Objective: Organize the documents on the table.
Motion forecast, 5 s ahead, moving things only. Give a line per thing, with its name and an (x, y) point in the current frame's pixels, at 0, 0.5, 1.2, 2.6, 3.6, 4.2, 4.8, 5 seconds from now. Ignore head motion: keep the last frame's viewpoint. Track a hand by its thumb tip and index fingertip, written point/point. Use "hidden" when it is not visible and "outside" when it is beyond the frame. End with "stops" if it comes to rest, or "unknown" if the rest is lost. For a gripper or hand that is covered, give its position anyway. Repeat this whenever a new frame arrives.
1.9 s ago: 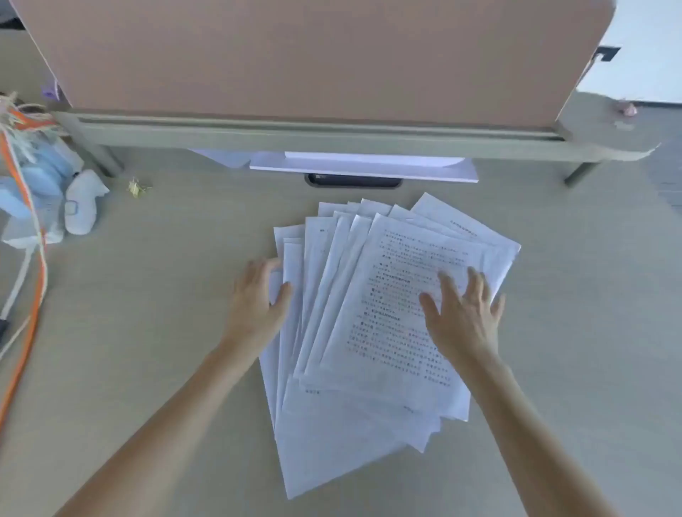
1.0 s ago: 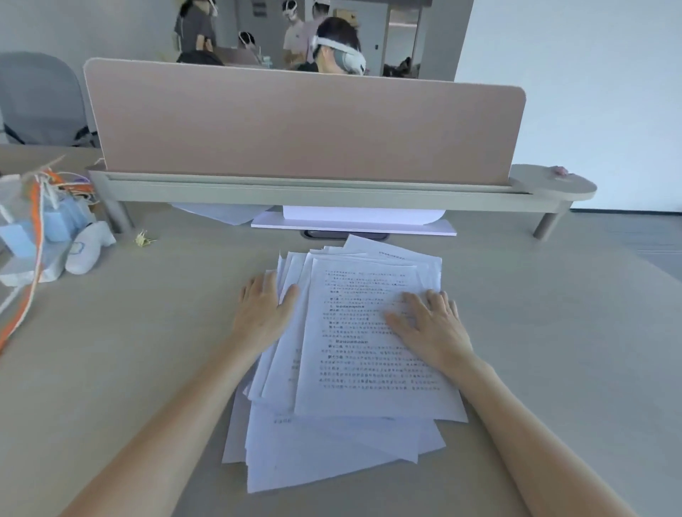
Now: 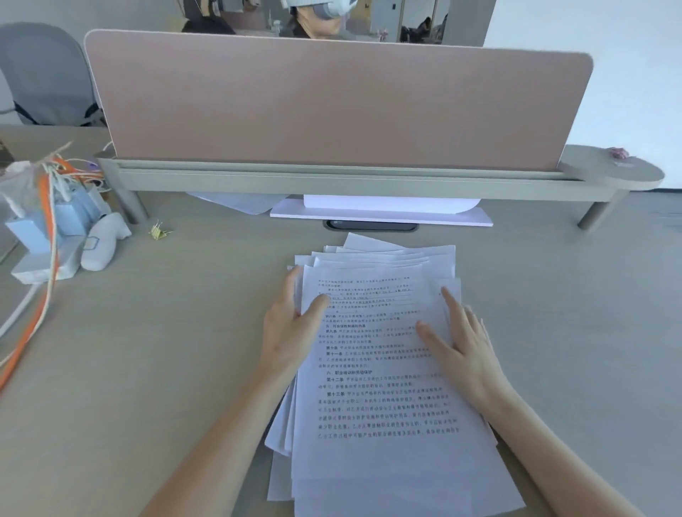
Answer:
stack of printed white documents: (375, 368) (385, 365) (394, 383) (396, 326) (443, 220) (449, 268) (430, 283) (428, 283)
left hand: (326, 295)/(309, 266) (309, 298)/(290, 278) (344, 324)/(320, 270) (354, 292)/(349, 271) (379, 198)/(372, 164) (380, 263)/(385, 235) (387, 282)/(382, 250) (373, 278)/(381, 247)
right hand: (422, 318)/(441, 286) (450, 336)/(470, 285) (456, 330)/(483, 280) (458, 307)/(461, 272) (548, 148)/(568, 113) (558, 167)/outside (545, 161)/(558, 90) (544, 165)/(537, 109)

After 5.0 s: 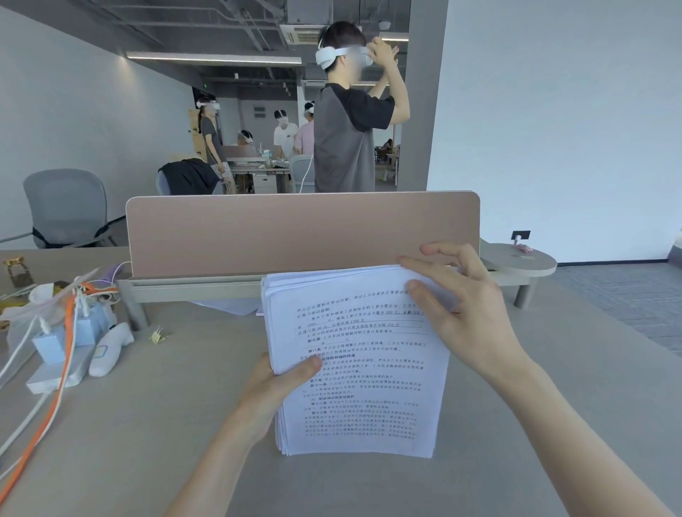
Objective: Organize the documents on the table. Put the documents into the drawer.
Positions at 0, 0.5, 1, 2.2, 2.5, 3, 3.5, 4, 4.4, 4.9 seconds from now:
stack of printed white documents: (358, 360) (356, 350) (354, 343) (359, 350) (393, 380) (557, 507) outside outside outside outside
left hand: (325, 360)/(330, 337) (338, 368)/(333, 354) (332, 367)/(327, 355) (340, 362)/(337, 364) (373, 403)/(368, 402) outside outside outside outside outside
right hand: (414, 282)/(403, 253) (396, 346)/(405, 331) (400, 348)/(404, 345) (419, 369)/(417, 356) (495, 417)/(471, 419) outside outside outside unknown

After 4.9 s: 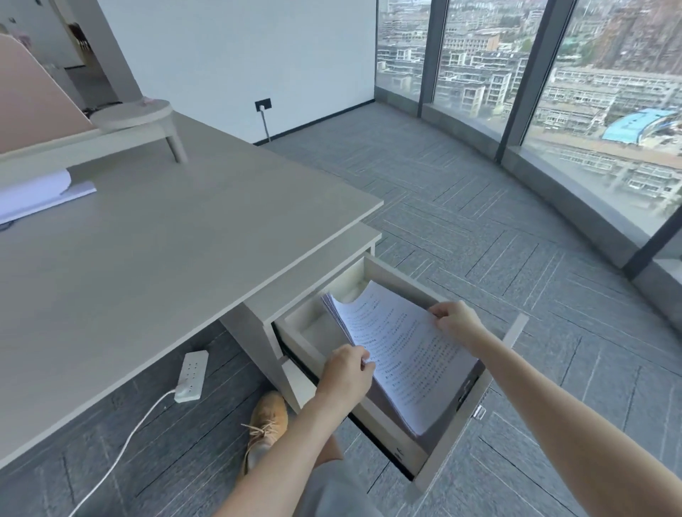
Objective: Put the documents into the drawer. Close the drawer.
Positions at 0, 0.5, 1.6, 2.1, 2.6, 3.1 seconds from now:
stack of printed white documents: (403, 352) (392, 360) (368, 339) stops
light wood cabinet drawer: (400, 368) (400, 368) (404, 372) (360, 345) (337, 320) (324, 308)
left hand: (370, 360)/(371, 367) (372, 375)/(361, 379) (294, 286)/(286, 245) (272, 277)/(299, 234) stops
right hand: (447, 320)/(423, 319) (429, 328)/(428, 331) (474, 417)/(500, 365) (422, 378)/(454, 331) (363, 329)/(393, 293) (327, 310)/(363, 276)

